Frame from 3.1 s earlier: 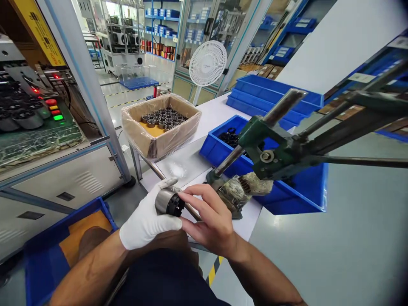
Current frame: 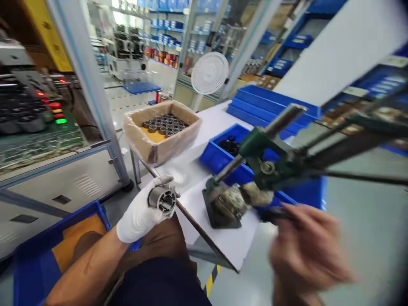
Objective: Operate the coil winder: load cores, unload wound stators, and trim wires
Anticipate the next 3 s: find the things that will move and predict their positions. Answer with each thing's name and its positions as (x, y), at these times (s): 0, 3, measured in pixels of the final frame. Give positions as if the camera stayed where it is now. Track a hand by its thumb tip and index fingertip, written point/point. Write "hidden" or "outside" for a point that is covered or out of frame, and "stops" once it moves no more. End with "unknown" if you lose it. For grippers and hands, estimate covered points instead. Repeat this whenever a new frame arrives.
cylindrical steel stator core: (162, 200) (237, 193)
black plastic insulator cap: (274, 215) (242, 191)
press lever with red handle: (367, 178) outside
left hand: (157, 218)/(169, 180) (251, 208)/(244, 184)
right hand: (271, 214)/(278, 204) outside/(399, 198)

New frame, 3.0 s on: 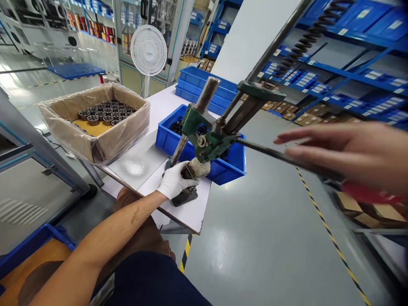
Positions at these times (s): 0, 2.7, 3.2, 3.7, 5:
press lever with red handle: (306, 166) hidden hidden (262, 137) (262, 137)
left hand: (199, 183)/(192, 164) (101, 121)/(96, 121) (109, 116)/(105, 118) (65, 228)/(97, 178) (110, 256)/(123, 237)

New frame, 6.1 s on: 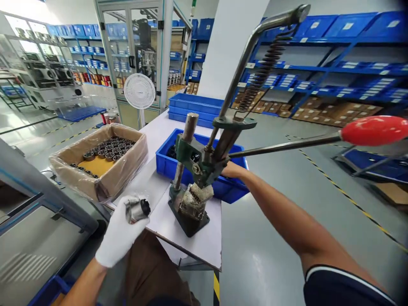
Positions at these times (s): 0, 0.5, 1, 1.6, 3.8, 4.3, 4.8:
cylindrical steel stator core: (136, 211) (108, 269) (113, 279) (109, 292) (143, 202) (184, 203) (196, 201)
black plastic insulator cap: hidden hidden (193, 245) (114, 299) (143, 200) (184, 201) (198, 199)
press lever with red handle: (316, 141) (316, 141) (316, 141) (316, 141) (316, 141) (316, 141) (275, 188)
left hand: (146, 217)/(140, 201) (97, 292)/(117, 234) outside/(123, 242) outside/(124, 252) (150, 205)/(146, 195) (189, 215)/(185, 192) (209, 211)/(198, 190)

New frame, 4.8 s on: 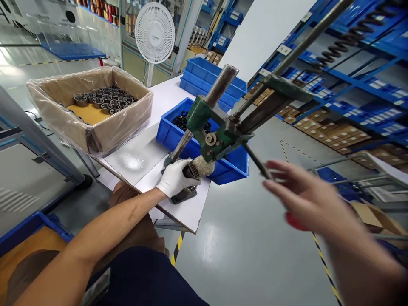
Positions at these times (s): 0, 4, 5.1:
cylindrical steel stator core: hidden (89, 200) (96, 236)
black plastic insulator cap: hidden (152, 214) (109, 238)
press lever with red handle: (266, 174) (270, 137) (270, 137)
left hand: (200, 182)/(194, 162) (48, 193)/(96, 173) (122, 261)/(118, 199)
right hand: (256, 178)/(257, 160) (137, 228)/(141, 205) (119, 242)/(106, 231)

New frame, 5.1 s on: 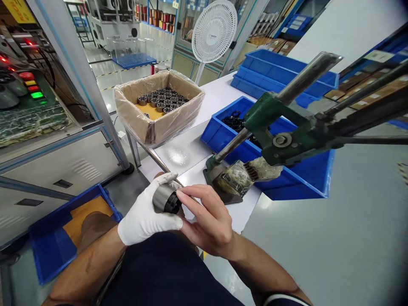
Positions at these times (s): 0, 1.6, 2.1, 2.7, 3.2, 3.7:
cylindrical steel stator core: (163, 199) (199, 150) (176, 164) (152, 186) (160, 198) (157, 203)
black plastic insulator cap: (173, 203) (205, 151) (184, 163) (141, 187) (149, 195) (147, 200)
black plastic insulator cap: hidden hidden hidden hidden (175, 203) (169, 208)
left hand: (184, 223)/(176, 178) (211, 153)/(205, 136) (184, 173)/(181, 156) (150, 201)/(162, 167) (183, 235)/(168, 174) (180, 237)/(167, 180)
right hand: (178, 210)/(177, 195) (236, 193)/(243, 172) unknown

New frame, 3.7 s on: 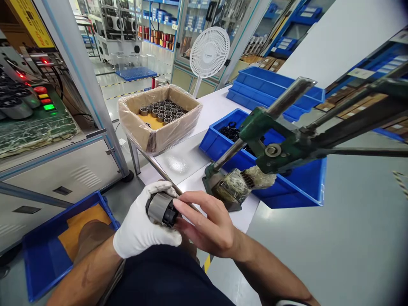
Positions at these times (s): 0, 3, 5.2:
cylindrical steel stator core: (160, 208) (238, 180) hidden
black plastic insulator cap: (171, 213) (243, 179) hidden
press lever with red handle: (373, 153) (340, 189) hidden
left hand: (181, 241)/(169, 187) (251, 193)/(245, 167) outside
right hand: (181, 217)/(174, 205) (316, 198)/(315, 186) unknown

